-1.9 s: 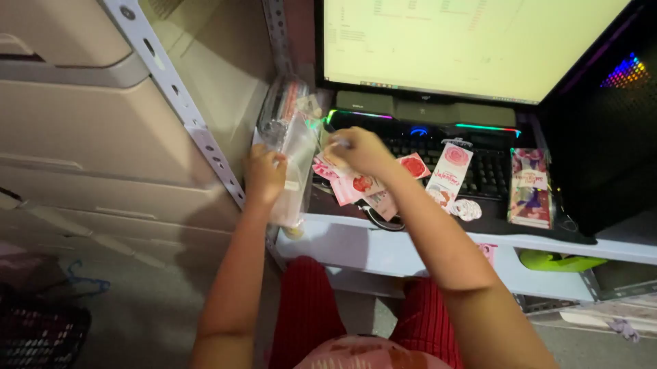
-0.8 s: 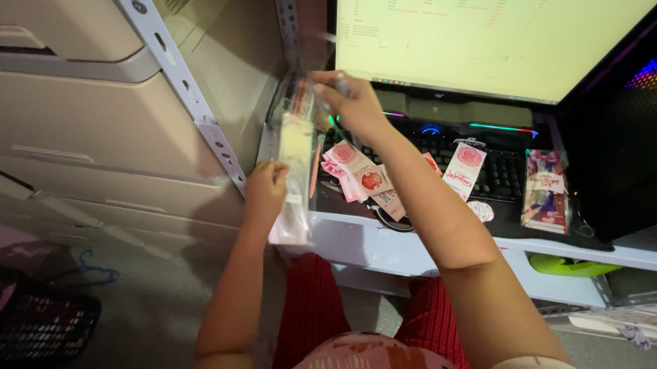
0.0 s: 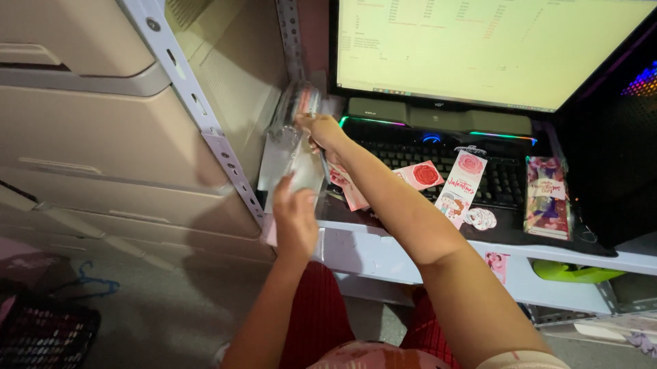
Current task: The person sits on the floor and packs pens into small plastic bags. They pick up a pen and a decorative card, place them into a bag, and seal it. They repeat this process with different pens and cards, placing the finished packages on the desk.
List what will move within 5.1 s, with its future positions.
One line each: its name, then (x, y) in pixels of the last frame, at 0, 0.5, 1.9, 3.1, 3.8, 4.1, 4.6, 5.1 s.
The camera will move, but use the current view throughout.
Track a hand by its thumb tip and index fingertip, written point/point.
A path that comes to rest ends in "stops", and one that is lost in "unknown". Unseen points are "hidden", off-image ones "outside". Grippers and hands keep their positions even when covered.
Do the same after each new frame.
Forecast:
pack of clear plastic bags: (295, 182) (304, 182) (291, 186) (297, 196) stops
grey pen: (322, 159) hidden hidden (303, 192) stops
pink pen: hidden hidden hidden (339, 97) (492, 211) (480, 197) (479, 201) (517, 240)
Valentine's card with pink rose: (460, 189) (460, 189) (460, 189) (460, 189) (460, 189) (465, 198) (474, 216) (462, 252)
single clear plastic bag: hidden hidden (309, 259) (321, 257) (415, 271) (411, 273) (405, 282) (417, 285)
left hand: (310, 195)/(311, 194) (309, 194)/(304, 202) (300, 244)/(306, 244) (327, 254)/(331, 255) (420, 273)/(422, 267) (408, 271)/(411, 250) (404, 267)/(413, 263) (445, 261)/(443, 241)
right hand: (298, 119)/(298, 123) (324, 134)/(322, 135) (314, 189)/(315, 182) (316, 131)/(311, 123) (487, 219)/(470, 222) (475, 210)/(466, 211) (482, 218)/(471, 220) (517, 258)/(496, 256)

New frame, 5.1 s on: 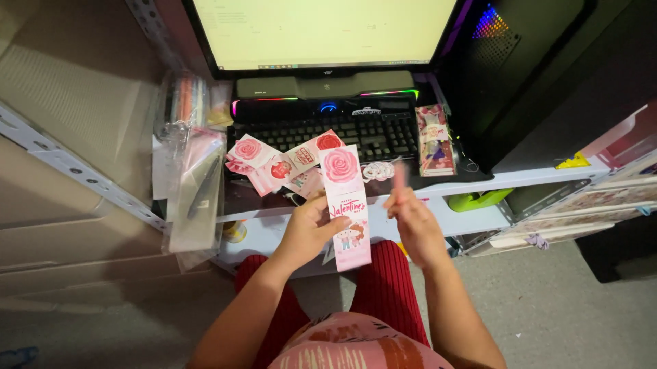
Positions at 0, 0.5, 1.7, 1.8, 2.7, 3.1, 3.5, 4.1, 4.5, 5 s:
pink pen: (399, 184) (395, 166) (387, 169) (387, 168) (375, 175) (378, 177) (372, 182) (354, 199) (348, 209) (345, 207)
Valentine's card with pink rose: (346, 208) (346, 216) (348, 226) (348, 224) (341, 228) (341, 231) (340, 234) (343, 225) (342, 225) (341, 218)
single clear plastic bag: (331, 249) hidden hidden hidden (362, 241) (364, 241) (368, 233) (366, 227) hidden hidden
left hand: (350, 220)/(347, 201) (350, 231)/(349, 218) (358, 242)/(356, 227) (357, 247)/(355, 229) (347, 240)/(356, 229) (339, 244)/(353, 234) (336, 226)/(352, 223) (340, 217)/(337, 255) (343, 212)/(339, 255) (337, 209)/(351, 211)
right hand: (402, 201)/(387, 203) (387, 173)/(380, 169) (367, 194)/(373, 175) (370, 192)/(375, 174) (367, 187)/(370, 173) (362, 191)/(360, 191) (360, 200)/(355, 199) (367, 164)/(345, 165) (349, 182)/(348, 160) (342, 188)/(345, 164)

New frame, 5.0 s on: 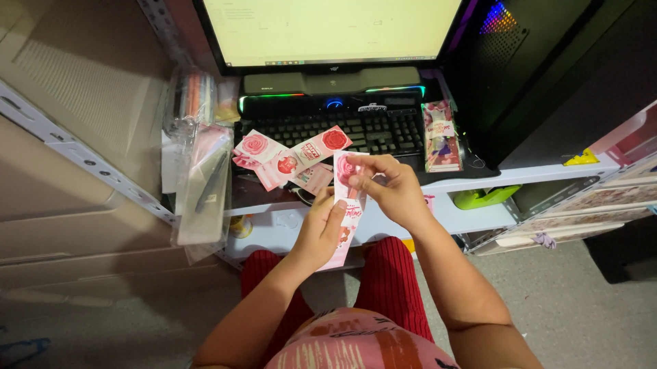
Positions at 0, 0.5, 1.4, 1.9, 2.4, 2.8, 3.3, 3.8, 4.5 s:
pink pen: (350, 200) (343, 205) (341, 200) (342, 192) (340, 192) (339, 191) (341, 190) (338, 187) (398, 173)
Valentine's card with pink rose: (346, 210) (341, 208) (339, 199) (341, 190) (341, 183) (341, 181) (342, 183) (337, 178) (409, 166)
left hand: (343, 202)/(356, 204) (336, 198)/(352, 204) (333, 190)/(343, 220) (338, 186)/(343, 222) (334, 179)/(333, 219) (335, 177)/(334, 213) (340, 180)/(337, 220) (334, 175)/(334, 219) (313, 177)/(302, 146)
right hand: (347, 181)/(351, 157) (344, 181)/(346, 157) (339, 196)/(346, 173) (360, 152)/(372, 133) (341, 160)/(354, 168) (343, 160)/(357, 170) (342, 161)/(357, 170) (345, 161)/(359, 146) (417, 156)/(422, 149)

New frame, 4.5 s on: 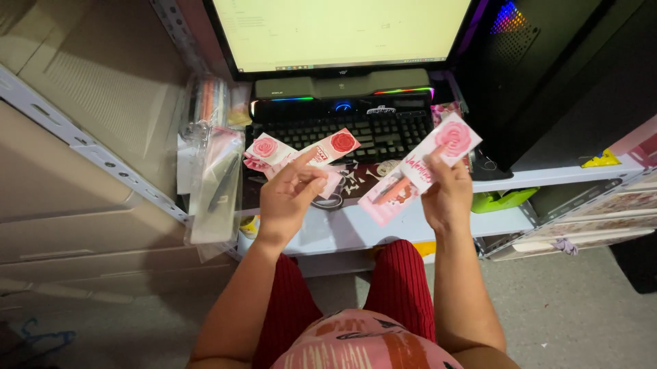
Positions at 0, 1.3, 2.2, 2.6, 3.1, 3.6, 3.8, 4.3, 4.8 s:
pink pen: (409, 176) (445, 167) (414, 150) (414, 150) (400, 160) (409, 155) (410, 158) (407, 162) (397, 169)
Valentine's card with pink rose: (420, 169) (449, 163) (410, 154) (402, 157) (395, 162) (406, 156) (408, 156) (409, 159) (398, 166)
single clear plastic bag: (320, 200) (355, 202) (353, 240) (362, 233) (358, 235) (350, 231) stops
left hand: (323, 180)/(312, 150) (353, 191)/(350, 161) (364, 201)/(366, 180) (363, 205)/(366, 184) (357, 209)/(361, 191) (352, 208)/(354, 188) (350, 206)/(352, 186) (340, 197)/(346, 186) (344, 201)/(344, 188)
right hand: (428, 159)/(433, 153) (485, 144)/(478, 134) (448, 132)/(436, 127) (441, 130)/(418, 127) (429, 139)/(400, 140) (441, 134)/(406, 141) (441, 136)/(409, 143) (439, 142)/(414, 145) (423, 146)/(402, 153)

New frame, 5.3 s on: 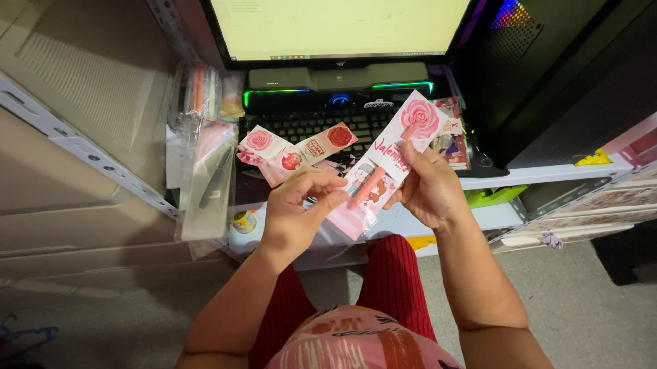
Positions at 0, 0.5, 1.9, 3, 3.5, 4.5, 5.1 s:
pink pen: (382, 167) (382, 166) (351, 199) (339, 212) (331, 218) (329, 225) (365, 242)
Valentine's card with pink rose: (385, 165) (386, 164) (354, 192) (342, 202) (335, 206) (332, 219) (367, 235)
single clear plastic bag: (339, 225) (338, 226) (328, 241) (325, 234) (319, 228) (329, 222) (367, 231)
left hand: (345, 193)/(344, 181) (346, 190)/(337, 196) (348, 188)/(341, 193) (347, 176)/(339, 181) (348, 174)/(340, 179) (346, 167)/(342, 172) (381, 170)/(378, 168)
right hand: (406, 144)/(385, 151) (408, 145)/(391, 148) (358, 183)/(358, 168) (386, 153)/(387, 134) (373, 172)/(374, 154) (367, 188)/(367, 177) (432, 169)/(439, 161)

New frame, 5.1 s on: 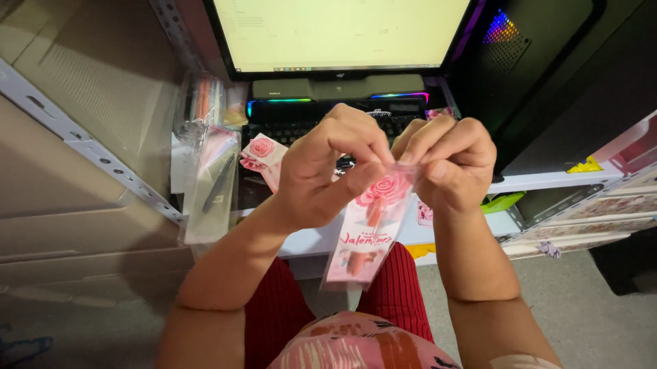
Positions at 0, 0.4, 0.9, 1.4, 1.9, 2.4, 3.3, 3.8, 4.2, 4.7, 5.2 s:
pink pen: (366, 236) (366, 214) (360, 199) (353, 206) (349, 204) (355, 203) (346, 201) (341, 194) (339, 182) (339, 180) (340, 166)
Valentine's card with pink rose: (368, 230) (370, 208) (363, 193) (354, 197) (350, 197) (355, 195) (346, 193) (340, 185) (339, 175) (338, 173) (339, 161)
single clear plastic bag: (368, 225) (372, 198) (367, 181) (356, 183) (351, 184) (354, 182) (347, 180) (339, 172) (338, 162) (338, 159) (337, 148)
left hand: (381, 166)/(378, 165) (378, 137)/(377, 143) (373, 117)/(372, 122) (341, 110)/(337, 100) (334, 146)/(332, 148) (346, 147)/(344, 149) (357, 185)/(351, 176) (346, 174)/(342, 165) (342, 151)/(341, 142) (345, 151)/(337, 136) (350, 176)/(344, 152)
right hand: (428, 169)/(435, 162) (436, 134)/(433, 139) (430, 108)/(421, 113) (369, 147)/(373, 144) (370, 146)/(366, 148) (373, 141)/(365, 148) (371, 168)/(366, 168) (348, 206)/(348, 216) (350, 204)/(345, 207) (341, 213)/(340, 207) (346, 213)/(346, 196)

